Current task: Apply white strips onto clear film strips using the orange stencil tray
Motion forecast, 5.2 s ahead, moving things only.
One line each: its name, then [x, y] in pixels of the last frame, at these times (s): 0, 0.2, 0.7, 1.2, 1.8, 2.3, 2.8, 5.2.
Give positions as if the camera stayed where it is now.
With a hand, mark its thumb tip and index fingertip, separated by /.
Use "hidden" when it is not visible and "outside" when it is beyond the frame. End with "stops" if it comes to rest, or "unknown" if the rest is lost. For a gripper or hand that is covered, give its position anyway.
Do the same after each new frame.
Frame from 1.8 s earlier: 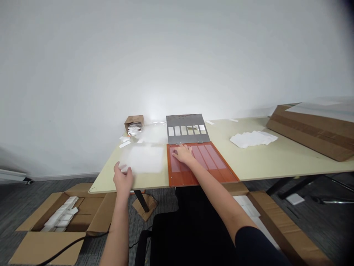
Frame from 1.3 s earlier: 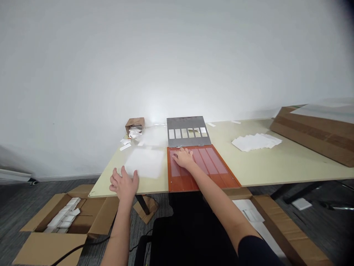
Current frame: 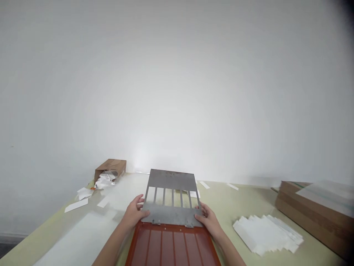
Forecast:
slotted metal stencil lid: [172, 197] [172, 196] [174, 194] [175, 195] [179, 199] [179, 204] [185, 212] outside
left hand: [151, 209]/[146, 195] [151, 212]/[149, 199] [153, 209]/[147, 199] [150, 197]/[141, 206] [190, 191]/[186, 177] [191, 198]/[182, 195] [196, 212]/[188, 205] [170, 265]/[171, 256]
right hand: [195, 213]/[196, 203] [196, 213]/[195, 204] [198, 214]/[200, 205] [200, 216]/[202, 211] [200, 218]/[203, 210] [205, 223]/[205, 209] [215, 217]/[215, 209] [209, 218]/[207, 216]

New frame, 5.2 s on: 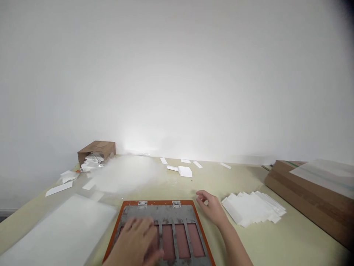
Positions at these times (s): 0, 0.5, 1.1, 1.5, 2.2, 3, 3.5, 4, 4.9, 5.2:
slotted metal stencil lid: [161, 248] [163, 264] stops
small bunch of white strips: [173, 168] [173, 168] [171, 168] [171, 166] [131, 191] [131, 196] stops
white strip: hidden hidden hidden hidden hidden [133, 201] [123, 240] [124, 241] [125, 243] [126, 244]
left hand: [154, 245]/[155, 236] [130, 198]/[132, 203] [129, 198]/[131, 202] [128, 198]/[130, 202] [128, 195]/[131, 191] [130, 196]/[132, 195] stops
right hand: [198, 198]/[196, 196] [184, 190]/[183, 187] [172, 172]/[174, 167] [172, 168]/[174, 164] [136, 190]/[137, 191] [140, 197]/[145, 193] [129, 229]/[133, 224] [130, 231]/[134, 226] [134, 230]/[133, 230] [135, 231]/[133, 230]

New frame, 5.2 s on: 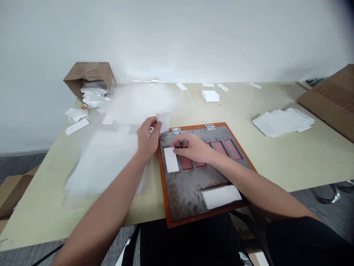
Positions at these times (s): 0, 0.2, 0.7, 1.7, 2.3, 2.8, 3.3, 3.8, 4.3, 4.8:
small bunch of white strips: [163, 122] [163, 122] [168, 125] stops
white strip: hidden hidden hidden [179, 129] [185, 154] [185, 156] stops
left hand: [159, 123]/[160, 123] [159, 123]/[160, 123] [164, 126]/[164, 126] stops
right hand: [175, 150]/[173, 150] [174, 151]/[172, 149] [182, 134]/[176, 122] [182, 131]/[181, 131] [184, 144]/[185, 144] [186, 146]/[185, 146] stops

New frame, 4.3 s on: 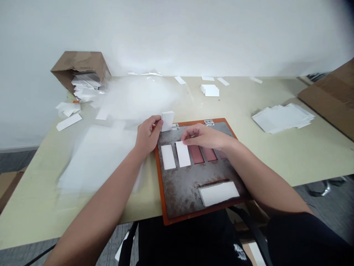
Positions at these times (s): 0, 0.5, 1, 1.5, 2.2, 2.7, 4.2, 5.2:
right hand: [185, 144]/[183, 144] [185, 144]/[183, 144] [184, 144]/[183, 145] [182, 146]/[183, 146] [183, 147]/[184, 146] [184, 147]/[184, 146] [185, 128]/[178, 117] [182, 126]/[185, 127]

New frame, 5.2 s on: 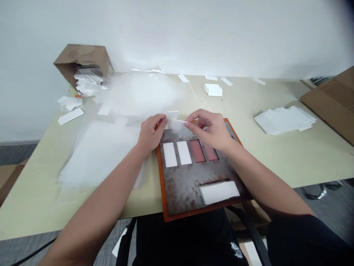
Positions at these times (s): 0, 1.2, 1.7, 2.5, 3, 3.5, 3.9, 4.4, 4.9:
white strip: [180, 122] [199, 149] stops
left hand: [165, 120]/[167, 123] [164, 120]/[167, 122] [165, 120]/[166, 122] [165, 119]/[166, 122] [165, 119]/[166, 123] [166, 119]/[166, 123] [168, 122]/[169, 124] [173, 126]/[174, 127] [171, 125]/[173, 126]
right hand: [186, 124]/[188, 125] [200, 139]/[199, 139] [200, 140]/[200, 139] [201, 139]/[199, 140] [200, 140]/[199, 142] [199, 141]/[198, 141] [199, 135]/[191, 122] [193, 137]/[185, 118] [194, 130]/[189, 128]

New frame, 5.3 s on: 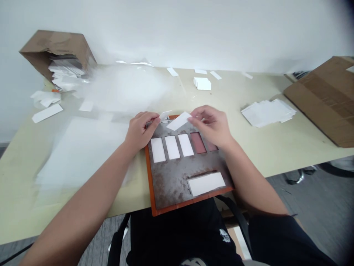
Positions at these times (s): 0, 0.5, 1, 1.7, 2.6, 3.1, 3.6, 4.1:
small bunch of white strips: [164, 115] [164, 115] [163, 116] [163, 115] [163, 115] [163, 116] [170, 122] [176, 129]
white strip: [179, 121] [201, 138] [199, 142] [200, 142] [199, 143] [198, 143] stops
left hand: [157, 119]/[160, 121] [156, 119]/[158, 121] [156, 118]/[158, 121] [156, 119]/[158, 121] [156, 119]/[158, 121] [156, 119]/[158, 121] [160, 124]/[163, 125] [168, 131]/[170, 133]
right hand: [190, 119]/[191, 118] [199, 127]/[200, 129] [197, 132]/[200, 132] [198, 131]/[201, 133] [197, 133]/[198, 135] [197, 137]/[199, 137] [182, 132]/[180, 127] [184, 126]/[185, 126]

